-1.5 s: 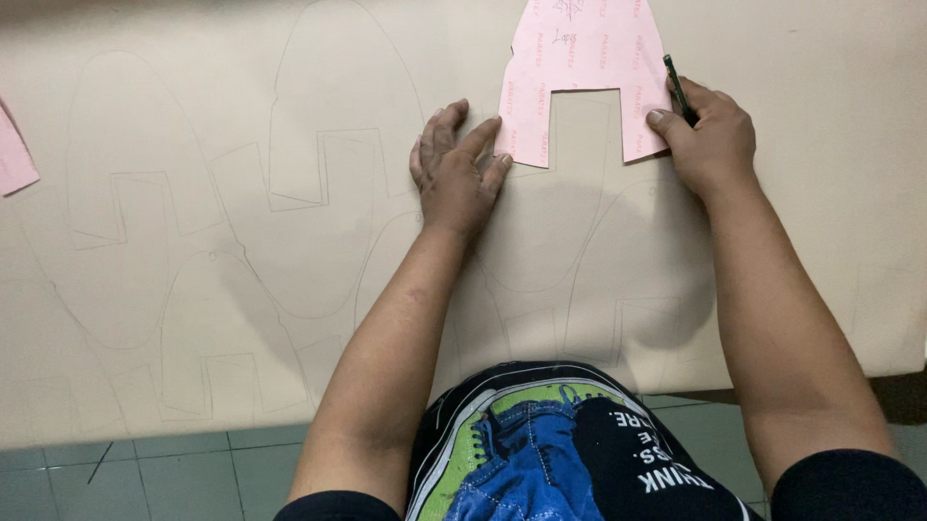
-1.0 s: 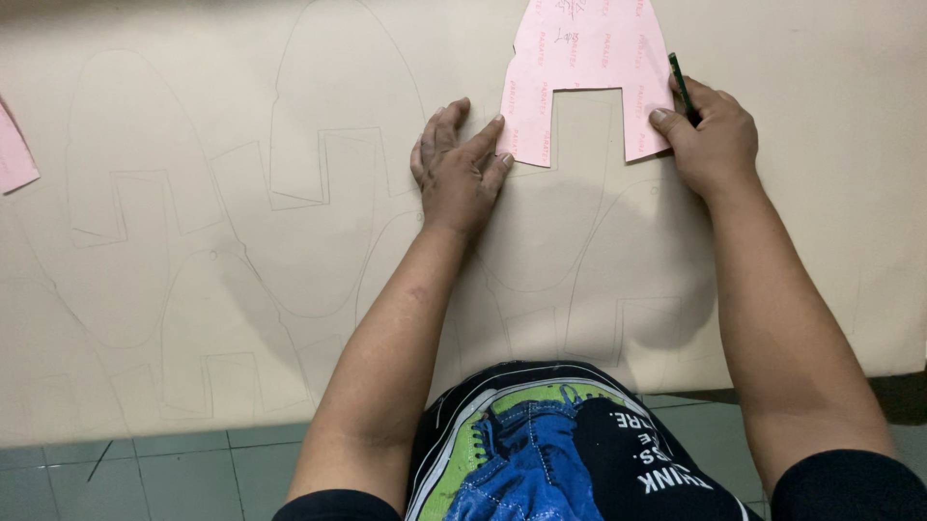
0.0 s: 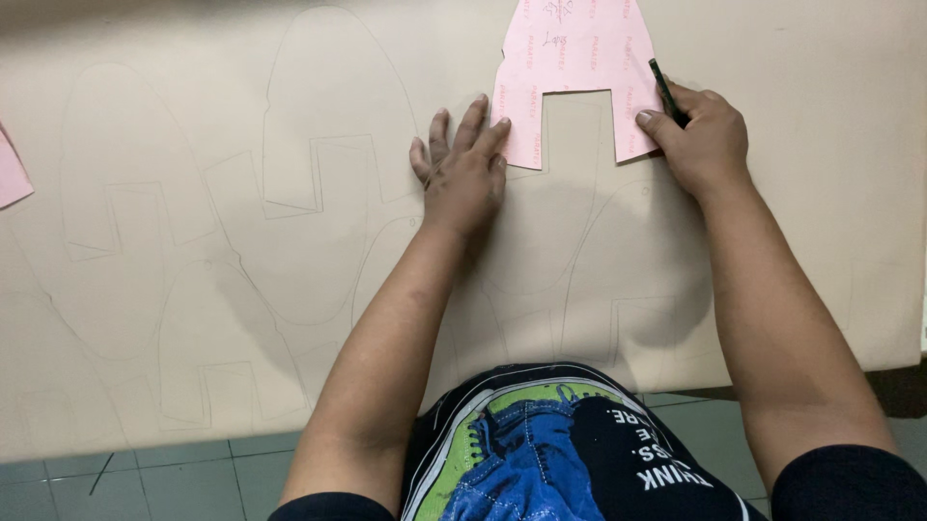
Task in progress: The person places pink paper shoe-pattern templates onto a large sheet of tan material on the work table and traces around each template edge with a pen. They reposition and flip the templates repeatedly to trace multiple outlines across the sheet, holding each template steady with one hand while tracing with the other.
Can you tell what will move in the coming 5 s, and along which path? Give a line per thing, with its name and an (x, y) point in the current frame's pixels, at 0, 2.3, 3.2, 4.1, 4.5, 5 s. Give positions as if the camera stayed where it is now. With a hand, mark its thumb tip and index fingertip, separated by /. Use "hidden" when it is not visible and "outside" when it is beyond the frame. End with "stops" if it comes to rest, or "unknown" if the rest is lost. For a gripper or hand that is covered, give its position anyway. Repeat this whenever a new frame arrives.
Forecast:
pink shoe-pattern template: (575, 62) (571, 28) (581, 43) (574, 40) stops
dark green pen: (665, 93) outside (694, 149) (608, 62) (584, 126) (570, 159)
left hand: (500, 161)/(510, 124) (618, 150)/(613, 34) (572, 131)/(594, 56) (512, 76)/(547, 43) (486, 114)/(550, 42) (487, 133)/(548, 40)
right hand: (638, 116)/(655, 85) outside (666, 147)/(673, 148) (583, 63)/(593, 61) (562, 129)/(568, 123) (544, 163)/(547, 157)

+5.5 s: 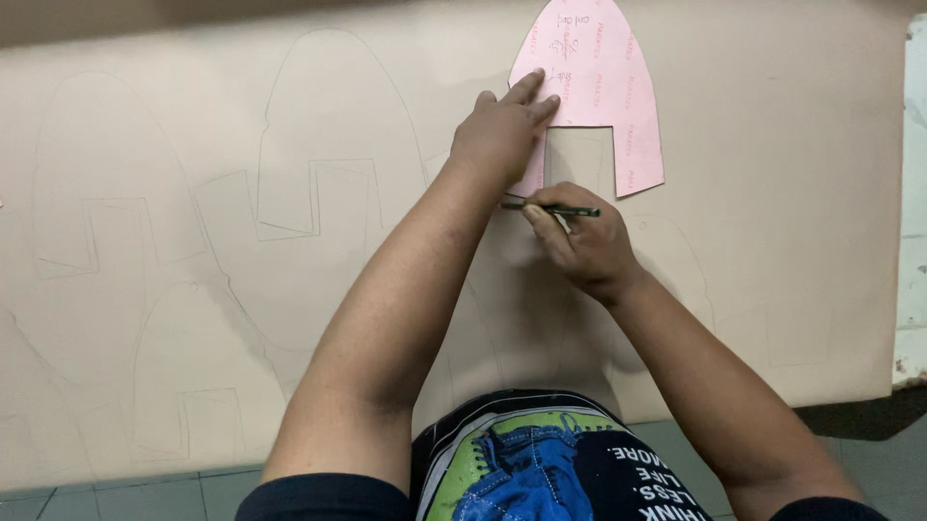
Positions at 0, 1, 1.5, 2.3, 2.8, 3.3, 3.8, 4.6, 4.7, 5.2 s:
pink shoe-pattern template: (584, 91) (627, 414) (745, 268) (717, 220) stops
dark green pen: (555, 208) (742, 388) (862, 298) (805, 191) (800, 193) (794, 201) stops
left hand: (514, 147)/(556, 94) (537, 380)/(551, 374) (556, 333)/(550, 302) (576, 303)/(556, 280) (669, 259)/(646, 202) (669, 264)/(648, 211) (669, 262)/(649, 213) (649, 250)/(649, 210) (663, 257)/(648, 211) (665, 258)/(645, 210)
right hand: (538, 212)/(536, 209) (749, 373)/(702, 380) (814, 289)/(816, 282) (779, 216)/(791, 209) (781, 217)/(794, 211) (778, 224)/(805, 199) stops

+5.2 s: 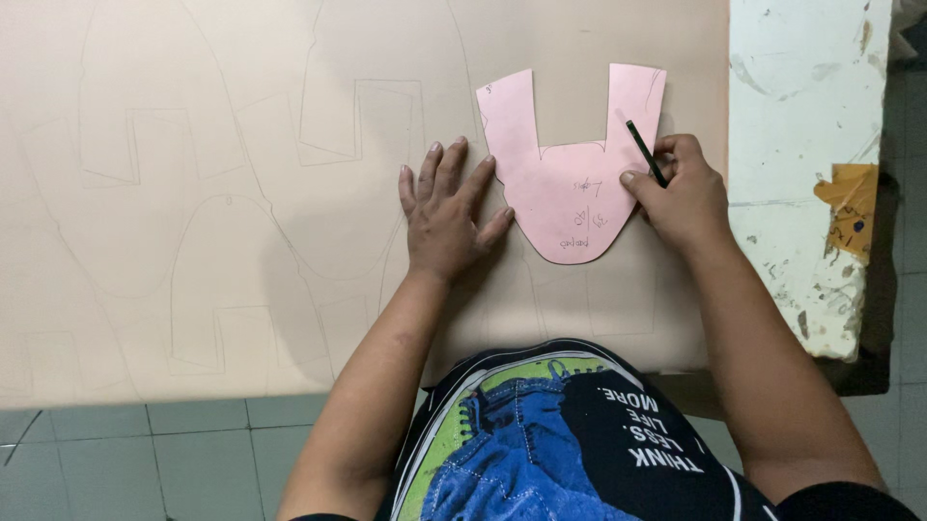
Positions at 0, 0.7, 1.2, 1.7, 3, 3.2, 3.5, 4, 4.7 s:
pink shoe-pattern template: (572, 177) (570, 176) (571, 175) (571, 175) (575, 174) (577, 173) (572, 186) (604, 148) (577, 172)
dark green pen: (646, 153) (645, 155) (646, 153) (647, 153) (643, 149) (636, 115) (557, 119) (508, 167) (488, 40)
left hand: (512, 214)/(489, 162) (510, 214)/(488, 162) (506, 208)/(490, 162) (497, 204)/(490, 161) (513, 216)/(520, 181) (531, 229)/(530, 182) (548, 226)/(538, 178) (548, 245)/(549, 238) (547, 194)/(549, 181)
right hand: (627, 176)/(656, 153) (624, 178)/(658, 155) (625, 175)/(655, 152) (628, 178)/(657, 155) (625, 175)/(664, 146) (620, 145)/(640, 135) (531, 137)/(539, 134) (492, 181)/(507, 176) (460, 53)/(473, 52)

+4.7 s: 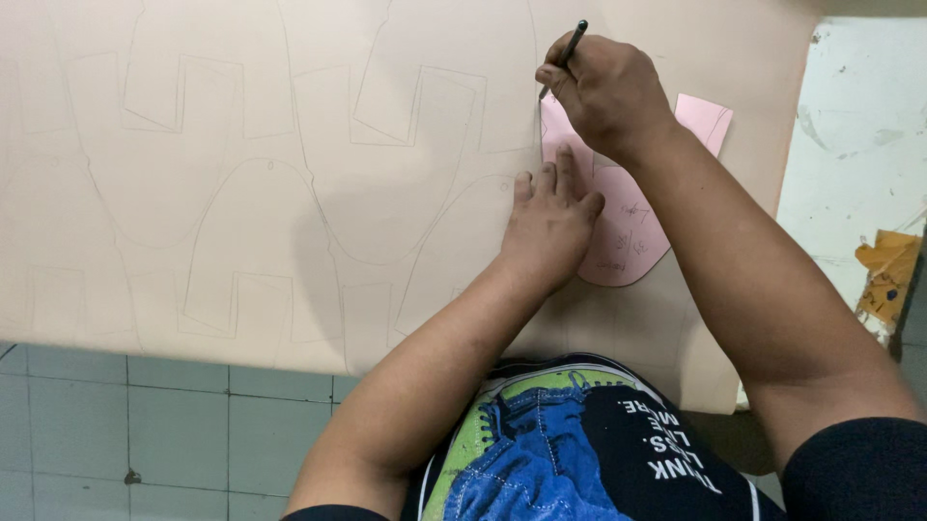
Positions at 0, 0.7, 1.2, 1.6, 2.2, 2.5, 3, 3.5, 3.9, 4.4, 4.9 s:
pink shoe-pattern template: (620, 198) (622, 200) (624, 201) (629, 202) (630, 204) (628, 204) (619, 204) (621, 193) (618, 206) (678, 170) (715, 63)
dark green pen: (565, 56) (654, 81) (716, 144) (737, 73) (786, 87) (788, 124) (660, 316) (581, 231) (738, 195) (810, 218) (830, 114)
left hand: (587, 215)/(590, 202) (575, 217)/(582, 209) (590, 218)/(618, 192) (598, 214)/(626, 191) (599, 220)/(624, 193) (600, 219)/(619, 193) (560, 240)/(571, 175) (552, 189)/(567, 187) (545, 191)/(525, 175) (583, 163)/(599, 161) (593, 158)/(594, 110)
right hand: (535, 64)/(547, 65) (626, 84)/(630, 88) (688, 144)/(695, 146) (707, 71)/(713, 75) (761, 88)/(757, 93) (761, 123)/(762, 129) (637, 306)/(648, 300) (561, 229)/(571, 220) (708, 209)/(715, 197) (812, 195)/(757, 206) (777, 135)/(784, 122)

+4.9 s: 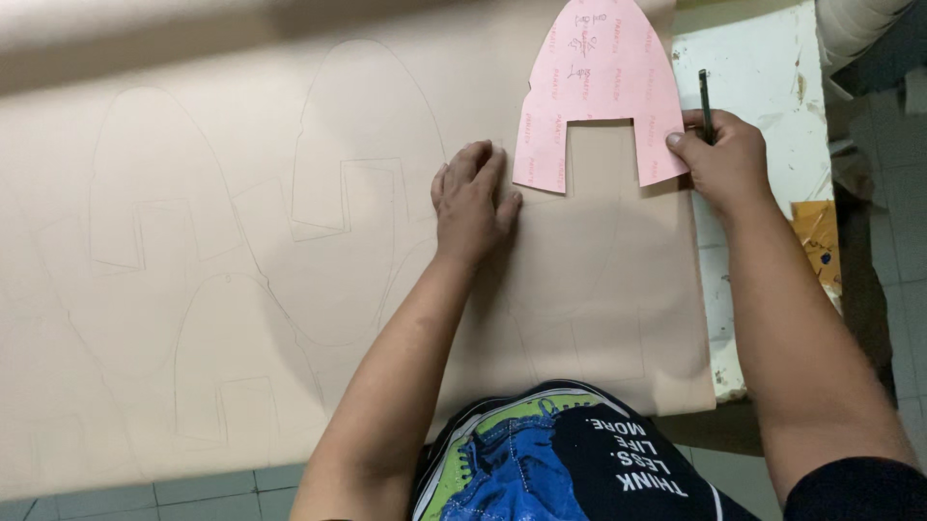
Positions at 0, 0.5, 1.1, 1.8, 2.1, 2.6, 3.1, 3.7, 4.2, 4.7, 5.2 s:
dark green pen: (705, 109) (688, 116) (704, 135) (707, 146) (709, 151) (713, 153) (704, 154) (707, 161) (706, 162) (711, 162) (714, 164)
left hand: (518, 194)/(506, 154) (517, 188)/(512, 166) (511, 188)/(509, 169) (518, 193)/(513, 171) (517, 193)/(513, 174) (514, 195)/(512, 177) (515, 193)/(514, 174) stops
right hand: (669, 136)/(673, 123) (670, 141)/(676, 115) (657, 173)/(687, 167) (660, 188)/(687, 165) (661, 185)/(685, 161) (659, 185)/(685, 164) (659, 183)/(688, 176) (667, 188)/(686, 179) stops

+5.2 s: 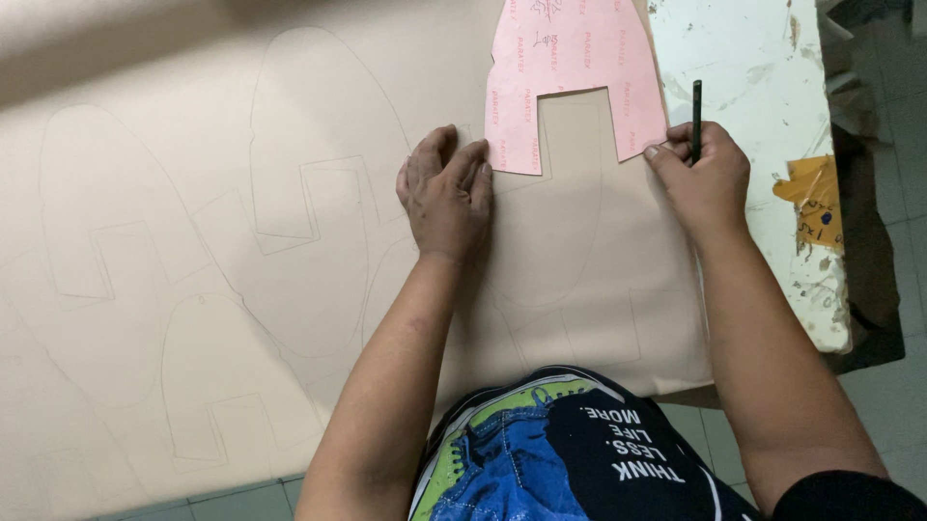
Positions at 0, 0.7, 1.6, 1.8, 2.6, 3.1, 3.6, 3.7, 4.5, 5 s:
dark green pen: (697, 120) (693, 123) (694, 121) (694, 122) (695, 123) (687, 129) outside outside outside (507, 105)
left hand: (487, 169)/(482, 148) (486, 171)/(483, 150) (473, 171)/(489, 154) (474, 172)/(490, 152) (494, 171)/(489, 158) (583, 163)/(583, 104) (618, 176)/(617, 107) (617, 177)/(618, 110) (619, 172)/(620, 106) (637, 164)/(630, 103)
right hand: (651, 151)/(672, 140) (644, 155)/(671, 143) (644, 152)/(674, 141) (646, 151)/(674, 139) (647, 152)/(673, 140) (644, 159)/(671, 146) outside outside outside/(633, 2) (496, 134)/(502, 126)

